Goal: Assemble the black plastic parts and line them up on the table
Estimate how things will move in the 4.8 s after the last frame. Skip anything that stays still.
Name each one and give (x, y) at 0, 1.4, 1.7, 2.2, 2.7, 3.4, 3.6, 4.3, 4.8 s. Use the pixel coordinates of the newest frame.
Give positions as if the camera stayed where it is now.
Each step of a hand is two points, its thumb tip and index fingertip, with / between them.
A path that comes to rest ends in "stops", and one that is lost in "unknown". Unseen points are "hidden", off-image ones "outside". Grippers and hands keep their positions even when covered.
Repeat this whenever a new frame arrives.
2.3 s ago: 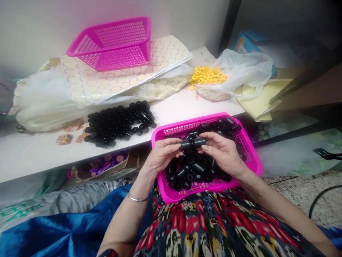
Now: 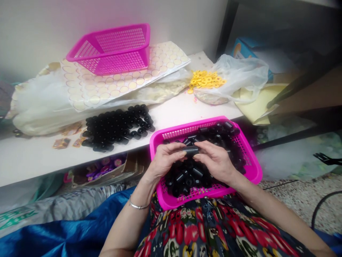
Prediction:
black plastic cylinder: hidden hidden (188, 142) (203, 141) (245, 144) (221, 152) (217, 153) (205, 155) (156, 135)
black plastic insert: hidden hidden hidden hidden hidden (204, 149) (205, 151) (201, 155) hidden
left hand: (185, 154)/(187, 148) (151, 128)/(137, 130) (148, 129)/(136, 131) (165, 145)/(167, 145) (196, 151)/(200, 153) (207, 156)/(205, 147) (209, 161)/(207, 149) (211, 168)/(214, 153) (164, 139)/(158, 130)
right hand: (198, 156)/(194, 146) (189, 149)/(185, 149) (186, 146)/(183, 141) (203, 138)/(201, 137) (245, 149)/(245, 139) (222, 159)/(217, 146) (218, 158)/(214, 149) (209, 164)/(210, 146) (217, 142)/(219, 135)

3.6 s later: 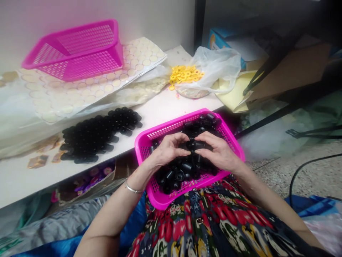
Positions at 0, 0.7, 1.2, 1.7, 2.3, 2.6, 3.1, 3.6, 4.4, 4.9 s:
black plastic cylinder: (200, 146) (189, 150) (139, 137) (122, 136) (122, 136) (122, 136) (122, 136) (122, 136) hidden hidden
black plastic cylinder: hidden hidden hidden hidden (178, 134) (184, 139) (177, 143) (166, 152) (130, 146) (116, 143)
black plastic insert: hidden hidden hidden hidden hidden (174, 142) (162, 145) (156, 152) hidden hidden
left hand: (191, 154)/(189, 143) (193, 161)/(196, 146) (146, 141)/(138, 132) (128, 137)/(121, 139) (166, 147)/(174, 144) (167, 147)/(171, 147) (159, 145)/(156, 144) (154, 156)/(153, 153) unknown
right hand: (199, 150)/(195, 142) (192, 157)/(192, 140) (198, 135)/(200, 128) (177, 139)/(178, 140) (179, 142)/(175, 136) (184, 139)/(184, 134) (170, 153)/(176, 138) (161, 159)/(167, 145) (198, 134)/(198, 130) (182, 133)/(184, 122)

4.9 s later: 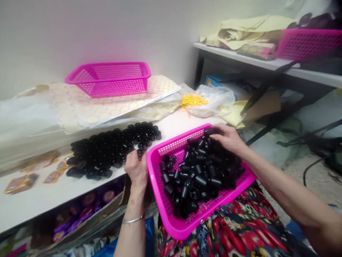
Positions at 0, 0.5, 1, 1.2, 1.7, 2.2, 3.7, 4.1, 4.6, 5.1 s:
black plastic cylinder: (213, 132) (220, 134) (217, 135) (215, 137) (209, 136) (209, 136) hidden hidden hidden hidden
black plastic cylinder: hidden hidden hidden hidden hidden hidden hidden (211, 134) (213, 139) (209, 141)
left hand: (145, 152)/(141, 153) (146, 147)/(135, 146) (192, 140)/(194, 140) (196, 142)/(195, 141) (198, 142)/(197, 138) (198, 143)/(197, 139) (143, 149)/(138, 153) (183, 146)/(186, 146) (197, 147)/(196, 144) (199, 142)/(197, 139)
right hand: (211, 137)/(210, 129) (223, 134)/(221, 131) (218, 138)/(216, 133) (216, 140)/(214, 133) (210, 141)/(209, 134) (209, 140)/(209, 134) (207, 135)/(210, 134) (210, 137)/(211, 134) (211, 146)/(207, 137) (207, 146)/(204, 139)

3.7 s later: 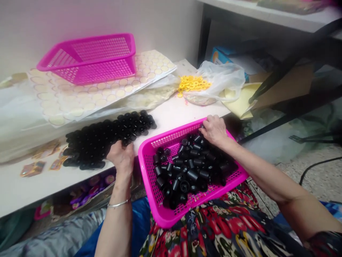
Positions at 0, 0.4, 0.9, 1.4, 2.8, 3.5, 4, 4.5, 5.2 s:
black plastic cylinder: hidden (204, 130) (204, 138) (198, 141) (181, 163) (136, 143) (137, 141) hidden hidden
black plastic insert: hidden hidden (185, 139) (184, 138) (178, 166) hidden hidden hidden hidden
black plastic cylinder: hidden hidden hidden hidden hidden hidden (177, 148) (176, 150) (179, 139)
black plastic insert: hidden hidden hidden hidden hidden hidden (163, 154) (160, 151) (166, 147)
left hand: (131, 144)/(126, 148) (170, 143)/(174, 143) (186, 145)/(187, 141) (186, 143)/(185, 137) (178, 175)/(177, 165) (142, 145)/(140, 146) (157, 155)/(155, 154) (164, 156)/(165, 147) (164, 151)/(162, 143)
right hand: (201, 129)/(206, 127) (201, 135)/(204, 130) (201, 146)/(198, 135) (195, 146)/(192, 138) (181, 173)/(179, 153) (171, 155)/(167, 154) (178, 150)/(172, 147) (180, 156)/(171, 152) (178, 146)/(179, 134)

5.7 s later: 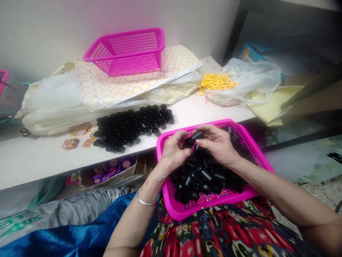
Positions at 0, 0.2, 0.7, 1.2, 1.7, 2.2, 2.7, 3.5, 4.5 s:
black plastic cylinder: (197, 136) (197, 136) (195, 141) (152, 132) (147, 132) hidden hidden hidden hidden
black plastic cylinder: hidden hidden hidden hidden hidden (206, 140) (212, 135) (209, 139) (195, 143)
left hand: (192, 149)/(189, 135) (191, 150)/(190, 135) (192, 151)/(189, 136) (156, 136)/(147, 129) (150, 137)/(146, 134) (175, 153)/(180, 154) (191, 146)/(193, 147) (204, 150)/(202, 139) (202, 150)/(202, 136)
right hand: (197, 143)/(197, 130) (197, 144)/(196, 132) (195, 146)/(194, 135) (190, 148)/(188, 144) (188, 155)/(188, 154) (210, 143)/(202, 133) (215, 139)/(212, 131) (208, 145)/(207, 133) (195, 160)/(192, 137)

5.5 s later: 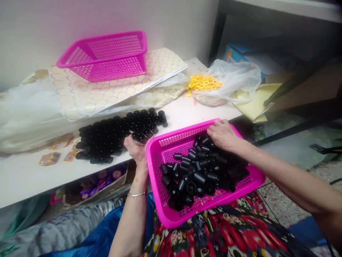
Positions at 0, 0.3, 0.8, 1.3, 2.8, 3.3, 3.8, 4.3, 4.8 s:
pink basket of black parts: (201, 171) (201, 171) (201, 171) (201, 171) (201, 171) (204, 172) (202, 171) (220, 153) (215, 114)
black plastic cylinder: hidden hidden (207, 139) (203, 145) (186, 148) (133, 147) (133, 142) hidden hidden
black plastic insert: hidden hidden hidden (175, 162) (183, 151) hidden hidden hidden hidden
right hand: (212, 134)/(211, 136) (213, 140)/(211, 140) (207, 145)/(202, 136) (203, 154)/(196, 143) (187, 157)/(186, 147) (207, 137)/(213, 130) (232, 143)/(231, 143) (268, 124)/(264, 126) (256, 86)/(256, 94)

